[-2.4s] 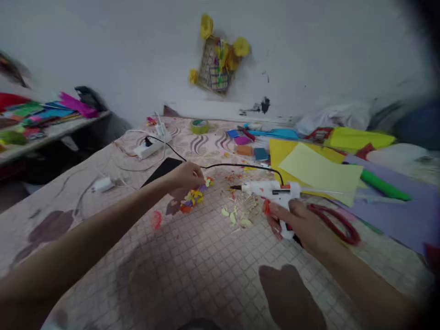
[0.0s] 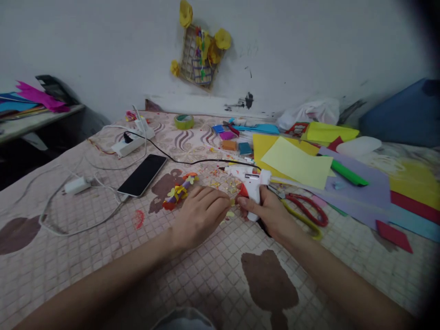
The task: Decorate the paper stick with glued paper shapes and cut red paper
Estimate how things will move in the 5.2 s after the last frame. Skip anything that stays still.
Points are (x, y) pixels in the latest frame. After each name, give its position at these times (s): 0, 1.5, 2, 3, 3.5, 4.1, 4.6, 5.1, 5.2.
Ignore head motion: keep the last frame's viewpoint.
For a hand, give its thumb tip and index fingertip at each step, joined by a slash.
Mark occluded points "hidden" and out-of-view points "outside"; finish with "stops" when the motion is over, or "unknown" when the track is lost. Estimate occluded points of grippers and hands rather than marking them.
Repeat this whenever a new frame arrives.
white hot glue gun: (249, 179) (254, 183) (251, 183) (258, 207) (256, 207) (255, 206) (262, 186) (270, 131) (261, 136)
pale yellow paper flower: hidden (231, 204) (230, 202) (195, 202) (194, 200) (192, 196) (191, 178) stops
left hand: (228, 209)/(231, 208) (232, 207)/(227, 210) (235, 211)/(229, 207) (189, 206)/(192, 205) (190, 206)/(192, 204) (186, 199)/(189, 198) (186, 180)/(183, 181) (184, 177)/(182, 179) (185, 175)/(183, 179)
right hand: (238, 198)/(244, 197) (237, 203)/(239, 205) (236, 205)/(239, 206) (249, 221)/(245, 235) (246, 221)/(244, 238) (246, 220)/(253, 246) (255, 197)/(260, 227) (260, 139)/(251, 149) (254, 141)/(246, 151)

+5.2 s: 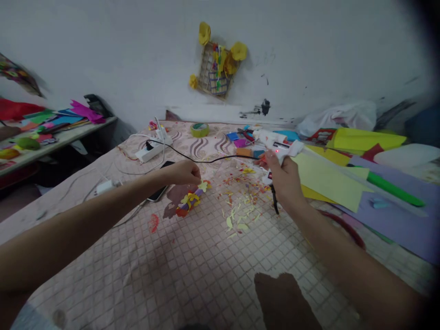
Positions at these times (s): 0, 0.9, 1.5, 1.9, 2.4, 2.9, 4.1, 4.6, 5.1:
white hot glue gun: (278, 145) (271, 152) (270, 153) (271, 154) (270, 153) (271, 154) (271, 154) (271, 155) (250, 166)
left hand: (198, 183)/(196, 186) (200, 184)/(197, 187) (199, 185)/(196, 188) (198, 184)/(196, 188) (209, 184)/(195, 191) (207, 185)/(196, 190) (206, 186)/(198, 188) (201, 186)/(199, 188) (194, 188)/(189, 188)
right hand: (270, 151)/(261, 159) (262, 159)/(257, 170) (261, 160)/(258, 174) (260, 161)/(257, 173) (261, 161)/(257, 174) (260, 161)/(260, 175) (260, 161)/(257, 173) (259, 162)/(257, 174) (245, 177)/(252, 192)

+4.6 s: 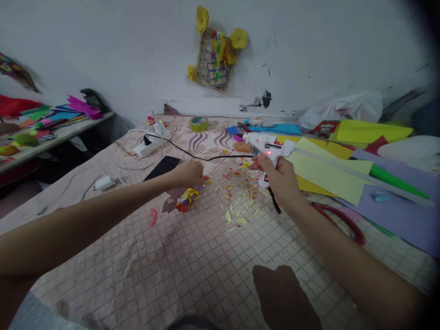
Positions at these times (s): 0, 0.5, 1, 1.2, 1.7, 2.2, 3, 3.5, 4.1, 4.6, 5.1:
white hot glue gun: (271, 147) (252, 159) (232, 179) (242, 156) (245, 146) (229, 156) (211, 157) stops
left hand: (200, 181)/(198, 183) (192, 183)/(187, 182) (183, 189)/(180, 190) (183, 190)/(181, 190) (180, 189)/(178, 190) (175, 187)/(177, 186) (175, 188)/(177, 187) (172, 186)/(175, 185) (171, 187)/(171, 184) (179, 203)/(177, 193) (179, 208)/(182, 208)
right hand: (259, 155)/(256, 168) (245, 171)/(251, 186) (229, 190)/(228, 186) (237, 169)/(241, 174) (239, 157)/(243, 160) (229, 166)/(233, 167) (214, 167)/(218, 162) (221, 168)/(221, 162) (246, 184)/(240, 180) (264, 210)/(256, 208) (264, 212)/(257, 208)

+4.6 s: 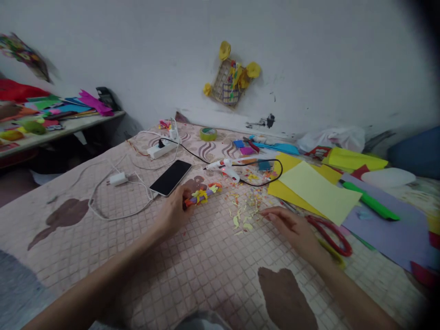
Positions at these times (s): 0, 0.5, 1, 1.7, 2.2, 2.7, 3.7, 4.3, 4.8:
decorated purple paper stick: (201, 195) (212, 200) (210, 194) (251, 195) (228, 191) (201, 192) (205, 194) (198, 197) (198, 197)
left hand: (192, 204)/(192, 194) (196, 208)/(197, 209) (200, 209)/(199, 210) (246, 212)/(244, 208) (219, 207)/(217, 191) (190, 206)/(192, 193) (206, 205)/(199, 214) (232, 213)/(235, 214) (230, 220)/(236, 223)
right hand: (270, 217)/(263, 214) (271, 218)/(264, 215) (271, 219)/(262, 217) (290, 212)/(276, 192) (270, 210)/(270, 217) (272, 211)/(270, 218) (275, 212)/(275, 218) (259, 227)/(255, 223) (256, 228)/(252, 225)

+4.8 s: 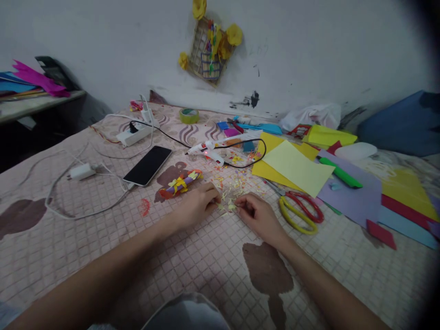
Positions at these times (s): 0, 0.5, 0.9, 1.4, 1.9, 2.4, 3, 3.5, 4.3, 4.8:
white hot glue gun: (206, 148) (206, 148) (206, 148) (206, 148) (206, 148) (206, 148) (206, 148) (206, 148) (217, 137) (228, 162)
pale yellow paper flower: (231, 207) (231, 206) (231, 208) (232, 207) (230, 206) (228, 211) (229, 207) (221, 201) (176, 173) (179, 177)
left hand: (214, 204)/(219, 206) (230, 209)/(226, 207) (233, 213)/(228, 213) (232, 210)/(227, 210) (230, 207)/(229, 208) (224, 216)/(224, 215) (227, 208)/(226, 209) (214, 201)/(217, 203) (173, 168)/(172, 169) (174, 181)/(175, 179)
right hand: (240, 209)/(236, 206) (233, 214)/(231, 199) (231, 215)/(231, 203) (234, 209)/(238, 210) (231, 207)/(235, 209) (232, 213)/(231, 212) (230, 210)/(232, 214) (232, 188)/(231, 192) (216, 151)/(223, 155) (225, 179)/(245, 185)

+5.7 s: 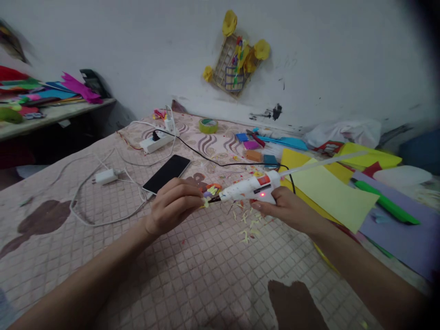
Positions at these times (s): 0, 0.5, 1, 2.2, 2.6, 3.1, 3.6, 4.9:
white hot glue gun: (253, 187) (255, 188) (257, 189) (274, 182) (275, 182) (275, 181) (278, 180) (260, 174)
pale yellow paper flower: (206, 203) (208, 203) (211, 202) (215, 191) stops
left hand: (203, 206)/(205, 204) (202, 206)/(206, 205) (205, 207)/(209, 205) (209, 197)/(204, 196) (207, 194)/(203, 195) (204, 194)/(204, 193) (207, 184)/(203, 179) (204, 195)/(204, 196)
right hand: (250, 204)/(270, 213) (252, 203)/(272, 212) (254, 204)/(270, 214) (267, 196)/(282, 210) (267, 196)/(280, 210) (268, 196)/(280, 211) (270, 196)/(279, 209) (257, 188)/(258, 193)

